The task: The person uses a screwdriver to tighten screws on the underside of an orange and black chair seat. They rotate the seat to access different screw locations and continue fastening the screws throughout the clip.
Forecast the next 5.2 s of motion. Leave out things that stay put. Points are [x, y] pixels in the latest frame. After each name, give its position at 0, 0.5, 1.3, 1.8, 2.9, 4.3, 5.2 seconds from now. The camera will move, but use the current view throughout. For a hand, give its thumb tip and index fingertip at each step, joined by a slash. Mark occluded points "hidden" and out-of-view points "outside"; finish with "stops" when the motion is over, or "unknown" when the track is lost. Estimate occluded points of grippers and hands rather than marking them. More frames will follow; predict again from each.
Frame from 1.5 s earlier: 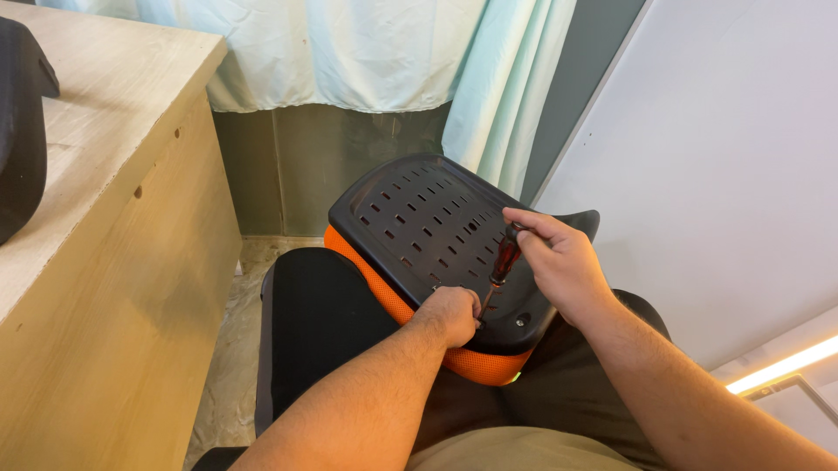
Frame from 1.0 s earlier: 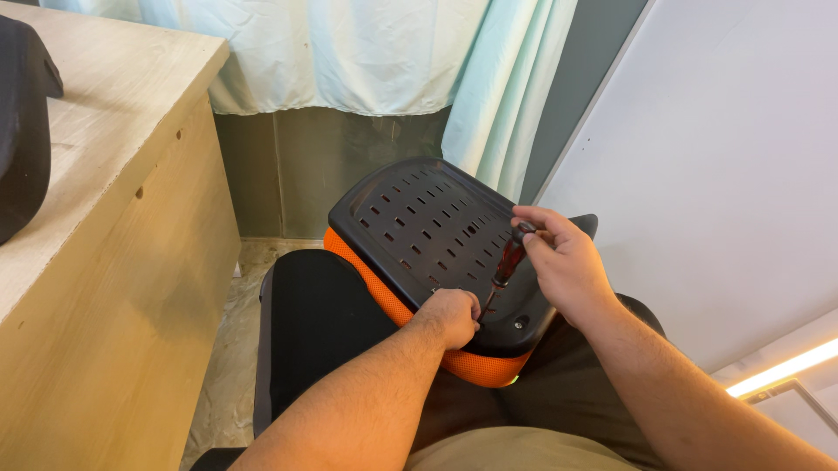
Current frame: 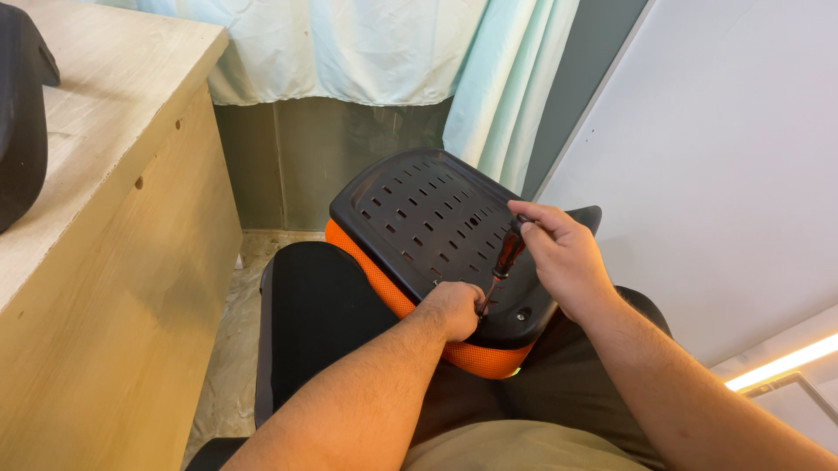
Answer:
left hand: [476, 319]/[482, 311] [481, 321]/[479, 317] [482, 318]/[479, 311] [484, 318]/[478, 310] [517, 279]/[514, 258] [521, 264]/[518, 260] [518, 270]/[516, 259]
right hand: [527, 225]/[511, 211] [528, 227]/[515, 212] [530, 228]/[515, 212] [536, 223]/[520, 206] [542, 218]/[523, 209] [559, 215]/[532, 216] [559, 217]/[535, 219]

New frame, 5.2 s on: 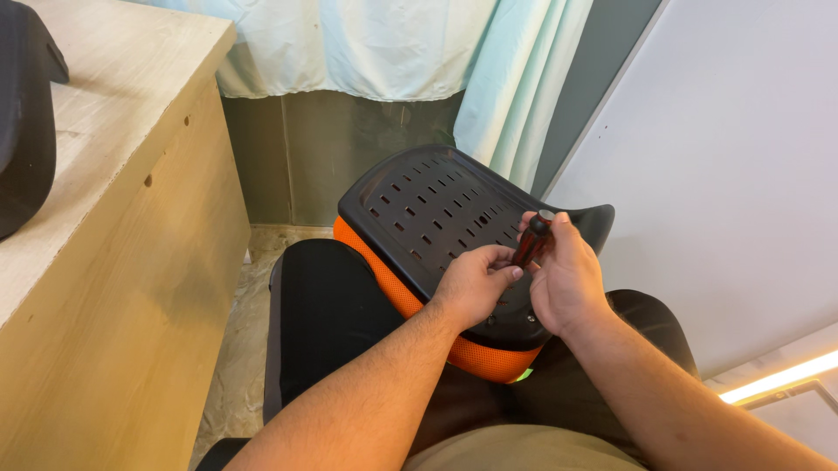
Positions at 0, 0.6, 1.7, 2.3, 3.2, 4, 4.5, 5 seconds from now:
left hand: [520, 270]/[518, 259] [520, 276]/[516, 266] [519, 273]/[515, 262] [516, 269]/[514, 264] [520, 274]/[518, 265] [485, 314]/[493, 311] [490, 318]/[481, 311] [485, 310]/[472, 306]
right hand: [561, 217]/[537, 219] [563, 215]/[532, 221] [545, 215]/[538, 207] [529, 222]/[521, 199] [565, 208]/[535, 209] [540, 210]/[532, 196] [543, 214]/[523, 197] [527, 216]/[525, 199]

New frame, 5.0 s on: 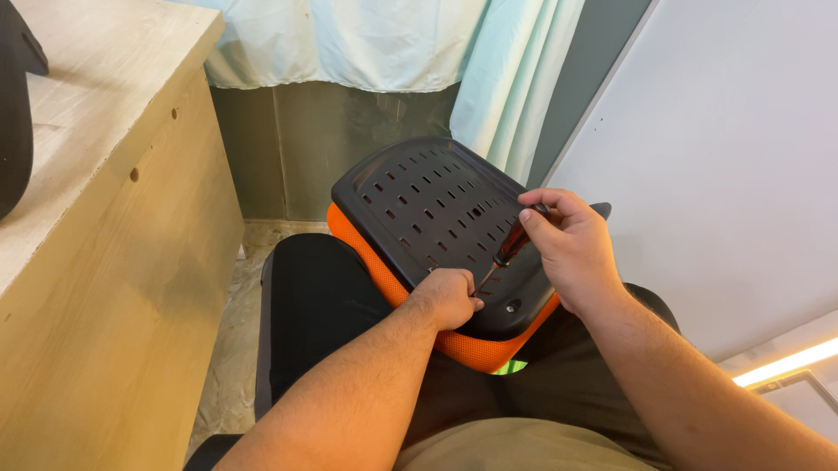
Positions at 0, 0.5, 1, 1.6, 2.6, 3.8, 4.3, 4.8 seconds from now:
left hand: [482, 306]/[469, 302] [480, 309]/[479, 302] stops

